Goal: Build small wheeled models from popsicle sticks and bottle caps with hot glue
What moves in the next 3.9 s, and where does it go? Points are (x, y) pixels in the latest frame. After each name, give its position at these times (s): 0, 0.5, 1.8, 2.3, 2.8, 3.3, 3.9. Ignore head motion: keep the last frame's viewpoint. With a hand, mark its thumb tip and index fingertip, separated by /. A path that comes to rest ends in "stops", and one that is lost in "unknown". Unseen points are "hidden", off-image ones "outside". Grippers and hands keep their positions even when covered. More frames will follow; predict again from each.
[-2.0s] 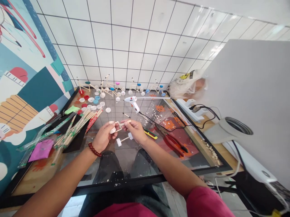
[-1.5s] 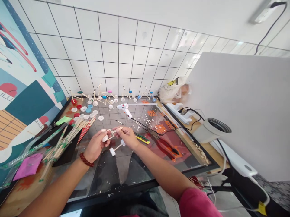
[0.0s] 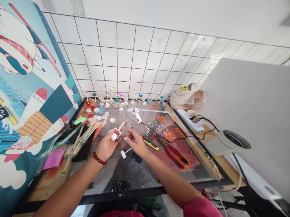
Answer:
wooden stick frame with white bottle-cap wheel: (117, 132) (123, 133) (121, 138) (121, 139) (123, 137) (124, 135) (121, 139)
left hand: (115, 131)/(116, 131) (121, 133)/(122, 132) (122, 137)/(121, 137) (122, 138)/(120, 142) (124, 140)/(123, 135) (120, 133)/(121, 133) (121, 135)/(122, 139)
right hand: (124, 138)/(124, 131) (127, 134)/(126, 137) (126, 138)/(125, 140) (125, 139)/(125, 141) (127, 137)/(127, 139) (128, 135)/(128, 137) (125, 138)/(125, 138)

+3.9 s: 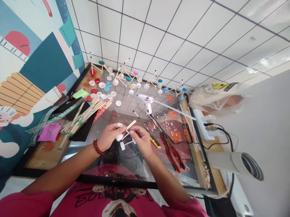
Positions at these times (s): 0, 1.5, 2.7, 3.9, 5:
wooden stick frame with white bottle-cap wheel: (125, 131) (126, 134) (124, 137) (125, 133) (127, 131)
left hand: (127, 128)/(126, 130) (130, 133)/(127, 136) (122, 122)/(128, 123) (128, 132)/(125, 136) (126, 126)/(127, 128)
right hand: (130, 132)/(129, 131) (131, 131)/(129, 132) (126, 136)/(126, 138) (128, 134)/(128, 136) (131, 132)/(130, 132)

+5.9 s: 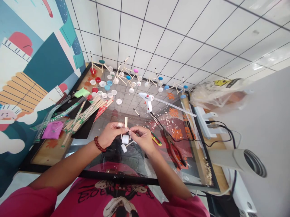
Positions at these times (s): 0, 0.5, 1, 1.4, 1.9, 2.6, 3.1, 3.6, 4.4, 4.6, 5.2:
left hand: (129, 130)/(127, 132) (128, 130)/(125, 132) (129, 130)/(129, 123) (131, 133)/(132, 123) (131, 129)/(132, 133) (132, 130)/(130, 137) (131, 127)/(131, 131) (129, 126)/(129, 126) (130, 128)/(130, 125) (129, 127)/(128, 129) (129, 129)/(127, 132)
right hand: (129, 132)/(128, 132) (128, 133)/(128, 133) (131, 130)/(130, 130) (131, 129)/(131, 127) (134, 125)/(131, 124) (133, 126)/(131, 129) (133, 127)/(130, 127) (131, 128)/(130, 128) (129, 132)/(129, 133) (129, 133)/(128, 133) (129, 130)/(129, 132)

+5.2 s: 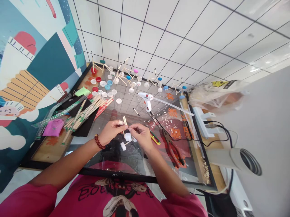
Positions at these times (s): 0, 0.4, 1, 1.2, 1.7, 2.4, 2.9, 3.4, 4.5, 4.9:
left hand: (129, 127)/(126, 130) (128, 127)/(126, 130) (127, 126)/(125, 129) (127, 126)/(125, 130) (128, 126)/(129, 125) (131, 132)/(129, 132) (131, 133)/(127, 134) (132, 133)/(127, 133) (131, 133)/(126, 134) (125, 124)/(127, 122)
right hand: (129, 129)/(128, 130) (129, 129)/(128, 130) (128, 129)/(127, 130) (127, 128)/(127, 130) (130, 126)/(130, 126) (131, 127)/(129, 127) (130, 128)/(129, 131) (130, 129)/(129, 131) (129, 129)/(129, 132) (136, 125)/(132, 120)

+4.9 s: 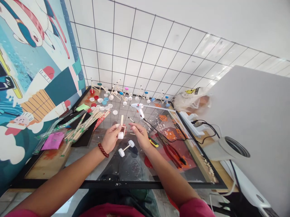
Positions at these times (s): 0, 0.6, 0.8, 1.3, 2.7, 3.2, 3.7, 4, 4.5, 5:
wooden stick frame with white bottle-cap wheel: (121, 128) (122, 127) (123, 127) (127, 124) (126, 128) (124, 129) (123, 128) (125, 129) (123, 131) (122, 131)
left hand: (123, 125)/(125, 126) (120, 123)/(123, 123) (122, 125)/(123, 125) (125, 133)/(122, 123) (126, 130)/(126, 125) (125, 128)/(124, 124) (125, 128)/(127, 126) (126, 129)/(129, 127) (126, 131)/(124, 128) (126, 132)/(123, 132)
right hand: (133, 127)/(129, 124) (129, 128)/(125, 127) (125, 130)/(124, 129) (128, 128)/(128, 130) (129, 130)/(127, 133) (126, 132)/(124, 134) (128, 131)/(125, 129) (128, 131)/(126, 132) (126, 133)/(125, 134) (125, 134)/(124, 135)

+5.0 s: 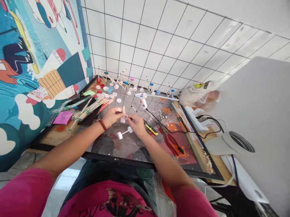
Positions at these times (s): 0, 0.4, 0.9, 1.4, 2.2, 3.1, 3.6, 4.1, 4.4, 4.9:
wooden stick frame with white bottle-cap wheel: (124, 115) (125, 115) (123, 115) (122, 111) (109, 105) (119, 109) (121, 113) (119, 108) stops
white hot glue gun: (143, 97) (143, 97) (143, 97) (143, 97) (143, 97) (142, 96) (152, 90) (143, 93) (138, 95) (141, 97)
left hand: (127, 115)/(125, 116) (128, 117)/(127, 113) (127, 115)/(127, 114) (125, 110)/(125, 110) (110, 99)/(111, 99) (122, 107)/(124, 107) (125, 113)/(125, 110) (122, 107)/(121, 107) (119, 104)/(119, 105) (120, 105)/(120, 105)
right hand: (126, 118)/(125, 120) (127, 117)/(125, 118) (126, 118)/(124, 119) (135, 114)/(133, 113) (171, 109)/(168, 113) (140, 100)/(142, 102) (151, 95)/(151, 91) unknown

